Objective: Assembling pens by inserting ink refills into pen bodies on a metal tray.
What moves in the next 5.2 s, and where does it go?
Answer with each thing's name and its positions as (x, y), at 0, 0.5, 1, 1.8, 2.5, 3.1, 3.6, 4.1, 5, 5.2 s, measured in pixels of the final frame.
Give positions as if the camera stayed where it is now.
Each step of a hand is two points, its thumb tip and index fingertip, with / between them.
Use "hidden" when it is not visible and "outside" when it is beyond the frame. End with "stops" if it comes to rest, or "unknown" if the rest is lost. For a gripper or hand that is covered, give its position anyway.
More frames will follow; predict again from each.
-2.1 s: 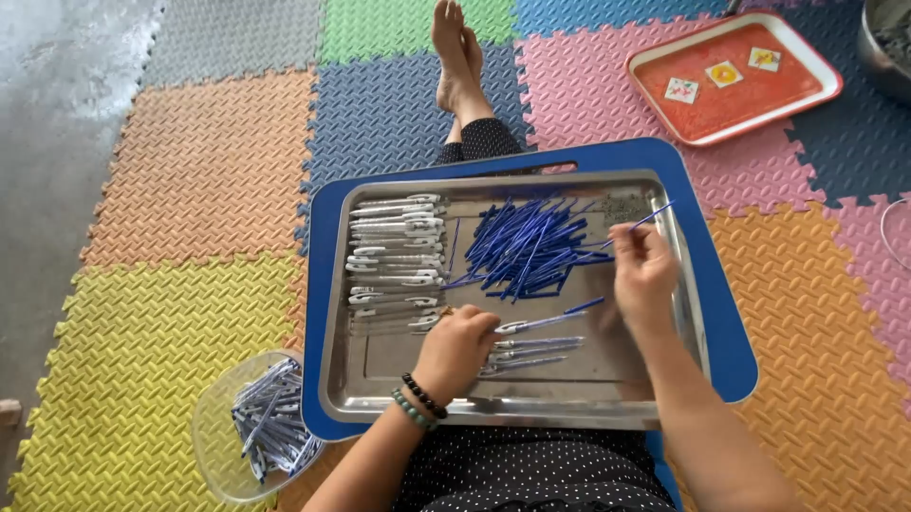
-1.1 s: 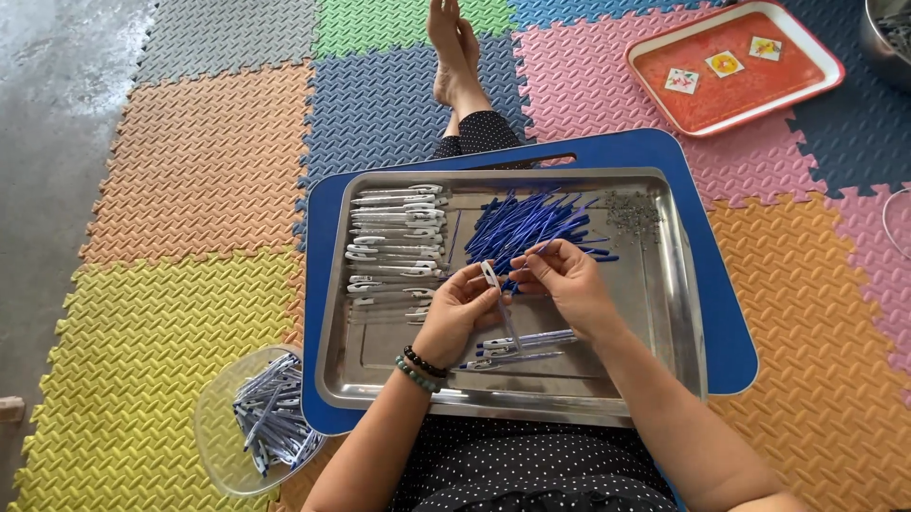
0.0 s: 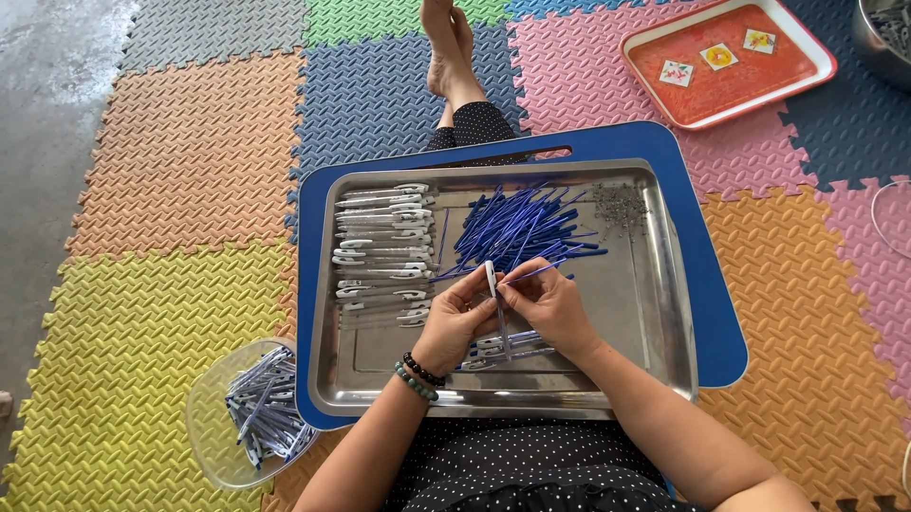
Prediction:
blue ink refill: (534, 272) (536, 260) (525, 248) (532, 269) (570, 235) (524, 249) (564, 237) (663, 204) (671, 211) (651, 207)
clear pen body with white clip: (498, 306) (495, 303) (504, 319) (506, 329) (501, 331) (480, 315) (490, 329) (401, 274) (378, 301) (378, 301)
clear pen body with white clip: (518, 337) (518, 337) (518, 337) (518, 337) (518, 337) (518, 337) (518, 337) (518, 337) (541, 333) (538, 333)
left hand: (492, 300)/(485, 264) (490, 296)/(484, 261) (502, 313)/(505, 278) (506, 324)/(516, 290) (501, 322)/(510, 276) (481, 295)/(497, 285) (490, 307)/(501, 277) (400, 277)/(416, 262) (507, 337)/(507, 327) (512, 344)/(507, 325)
right hand: (502, 292)/(508, 281) (510, 281)/(531, 234) (519, 262)/(516, 273) (529, 257)/(536, 269) (583, 219)/(571, 221) (516, 271)/(505, 265) (560, 244)/(581, 225) (644, 211)/(646, 215) (652, 221)/(655, 219) (642, 229)/(642, 214)

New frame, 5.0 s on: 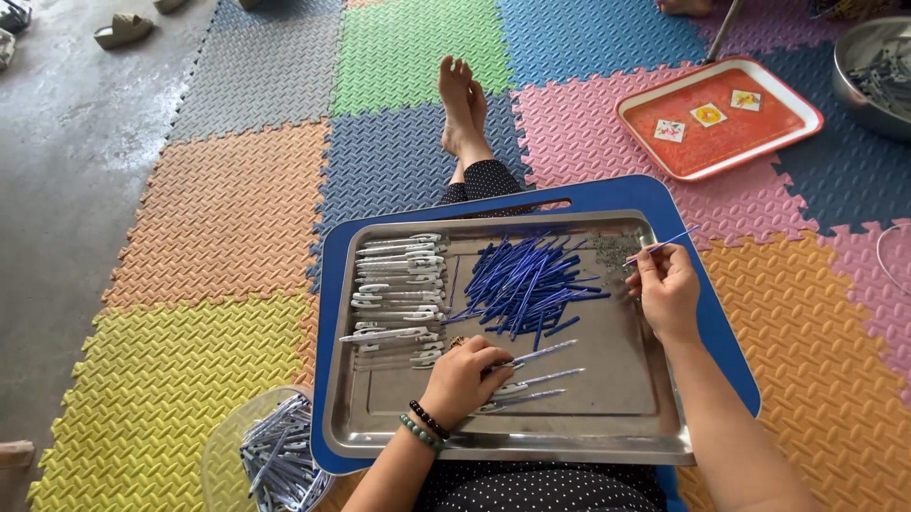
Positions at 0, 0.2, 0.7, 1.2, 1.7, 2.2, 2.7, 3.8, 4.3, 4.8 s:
blue ink refill: (659, 246) (640, 243) (660, 233) (641, 238) (641, 234) (634, 236) (543, 290) (518, 325) (505, 293) (525, 298)
clear pen body with white clip: (532, 356) (532, 355) (532, 360) (535, 362) (501, 345) (470, 342) (487, 345) (486, 345) (492, 356) (503, 385)
left hand: (509, 370)/(509, 360) (515, 377)/(509, 358) (511, 374)/(508, 362) (511, 375)/(505, 362) (492, 350)/(485, 334) (444, 320)/(446, 301) (485, 343)/(475, 304) (488, 342)/(477, 305) (490, 347)/(482, 310) (504, 382)/(510, 342)
right hand: (642, 256)/(646, 254) (633, 264)/(632, 250) (647, 253)/(648, 253) (635, 260)/(636, 257) (633, 257)/(635, 255) (627, 256)/(627, 256) (524, 305)/(529, 296) (487, 336)/(490, 325) (511, 309)/(523, 271) (532, 278)/(522, 283)

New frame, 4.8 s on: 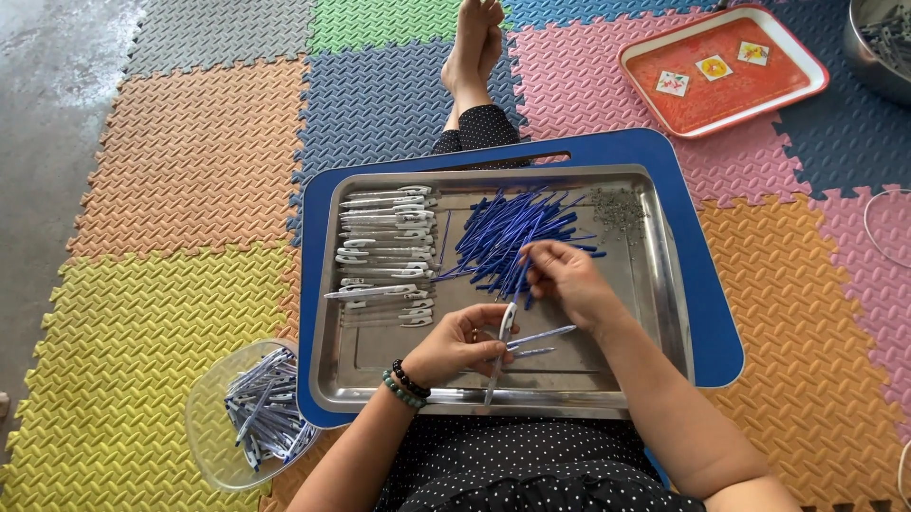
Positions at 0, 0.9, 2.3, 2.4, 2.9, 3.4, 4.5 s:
blue ink refill: (525, 265) (525, 264) (674, 209) (676, 210) (685, 211) (548, 243) (550, 269)
clear pen body with white clip: (512, 354) (512, 354) (524, 364) (525, 365) (502, 360) (447, 280) (502, 302)
left hand: (501, 349)/(508, 309) (492, 334)/(505, 305) (494, 376)/(497, 357) (490, 377)/(494, 356) (481, 366)/(485, 356) (441, 265)/(436, 242) (500, 297)/(503, 271)
right hand: (533, 244)/(523, 249) (522, 267)/(516, 279) (664, 213)/(658, 217) (665, 212)/(660, 217) (675, 213)/(674, 210) (530, 258)/(531, 255) (508, 291)/(516, 282)

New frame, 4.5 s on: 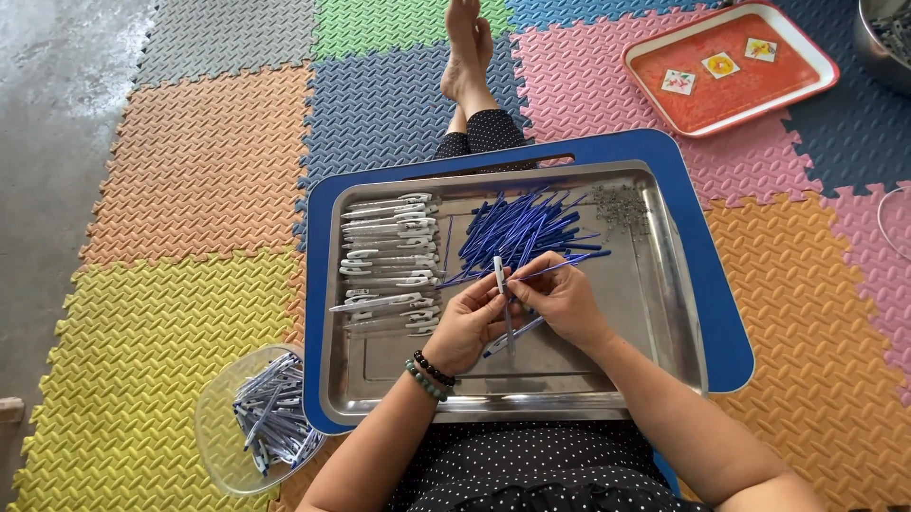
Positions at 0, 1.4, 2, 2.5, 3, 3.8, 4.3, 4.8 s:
blue ink refill: (552, 267) (557, 265) (532, 260) (560, 255) (668, 215) (667, 214) (655, 218) (648, 216)
clear pen body with white clip: (504, 302) (524, 340) (518, 337) (511, 333) (476, 283) hidden hidden hidden
left hand: (503, 296)/(506, 270) (526, 335)/(536, 309) (517, 328)/(523, 286) (513, 320)/(515, 281) (478, 292)/(467, 258) (358, 263)/(346, 235) (415, 274)/(379, 245) (511, 351)/(507, 340)
right hand: (510, 290)/(519, 281) (574, 234)/(563, 239) (543, 254)/(535, 266) (565, 242)/(558, 251) (665, 207)/(664, 213) (666, 210)/(656, 208) (655, 213)/(646, 212) (643, 214)/(638, 214)

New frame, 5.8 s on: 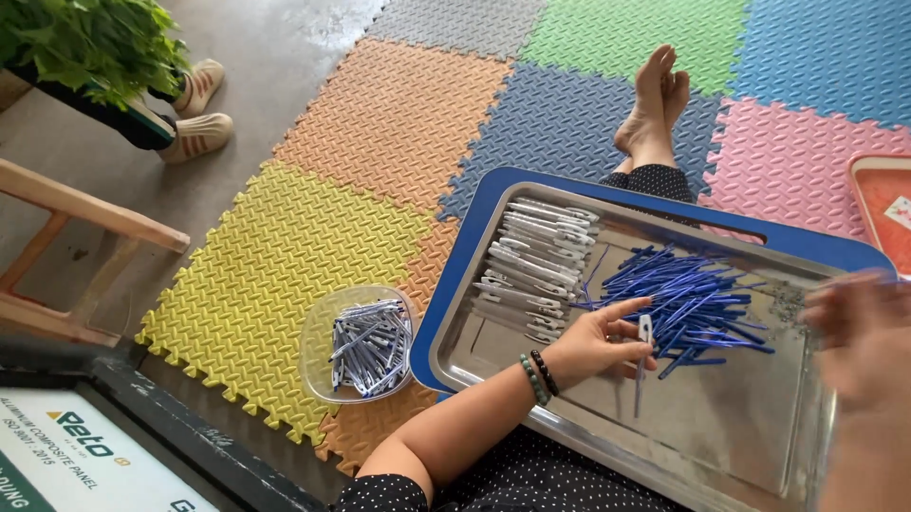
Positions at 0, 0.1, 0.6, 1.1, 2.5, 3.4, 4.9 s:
blue ink refill: (739, 323) (731, 324) (691, 332) (681, 342) (682, 331) (639, 333) (900, 315)
clear pen body with white clip: (642, 363) (643, 364) (625, 343) (627, 345) (640, 380) (616, 358) (505, 279)
left hand: (645, 351)/(651, 299) (649, 347)/(661, 329) (621, 336)/(625, 307) (623, 340)/(624, 308) (633, 376)/(647, 351) (615, 334)/(627, 329) (508, 292)/(523, 278)
right hand: (860, 274)/(851, 286) (869, 269)/(860, 279) (644, 328)/(653, 326) (631, 337)/(642, 332) (707, 306)/(687, 313) (655, 320)/(632, 323) (879, 308)/(891, 307)

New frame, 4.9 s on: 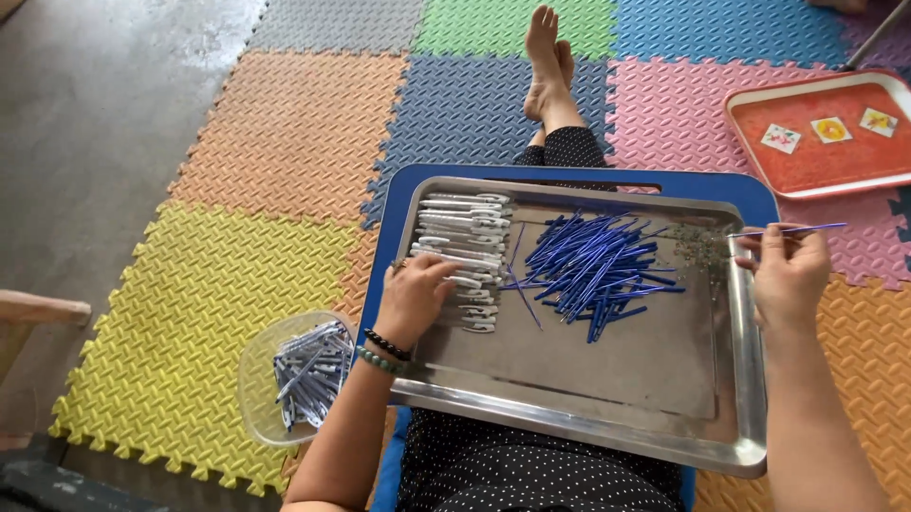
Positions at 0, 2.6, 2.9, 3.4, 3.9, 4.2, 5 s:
blue ink refill: (787, 230) hidden (784, 255) (796, 250) (799, 248) outside (636, 261)
bunch of clear pen bodies: hidden (260, 351) (481, 319) (632, 358) stops
clear pen body with white clip: hidden hidden hidden hidden (603, 328) (601, 327) (574, 292)
left hand: (450, 285)/(462, 269) (266, 352)/(273, 361) (446, 364)/(451, 335) (598, 400)/(624, 328) (558, 338)/(555, 332) (552, 336)/(549, 328) (550, 257)/(550, 255)
right hand: (771, 228)/(779, 225) (775, 264)/(762, 258) (771, 253)/(776, 255) (784, 248)/(782, 251) (786, 245)/(786, 248) outside (624, 264)/(615, 274)

